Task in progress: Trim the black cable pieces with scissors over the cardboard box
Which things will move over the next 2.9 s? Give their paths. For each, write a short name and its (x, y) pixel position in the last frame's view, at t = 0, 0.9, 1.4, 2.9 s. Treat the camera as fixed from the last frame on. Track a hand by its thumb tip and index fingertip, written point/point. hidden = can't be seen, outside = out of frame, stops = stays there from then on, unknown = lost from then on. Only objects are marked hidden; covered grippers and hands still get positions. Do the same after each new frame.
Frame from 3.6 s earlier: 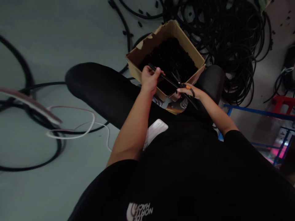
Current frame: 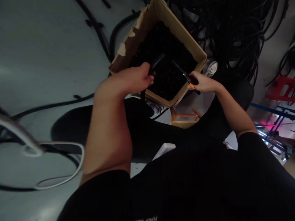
long black cable: (153, 66) (162, 79) (166, 66) (173, 72)
black and orange scissors: (187, 77) (177, 79) (180, 77) (190, 55)
left hand: (150, 81)/(144, 75) (165, 88)/(166, 84) (168, 70)/(169, 75) (180, 76)/(175, 79)
right hand: (185, 88)/(188, 80) (167, 86)/(178, 82) (165, 79)/(178, 78) (169, 55)/(181, 62)

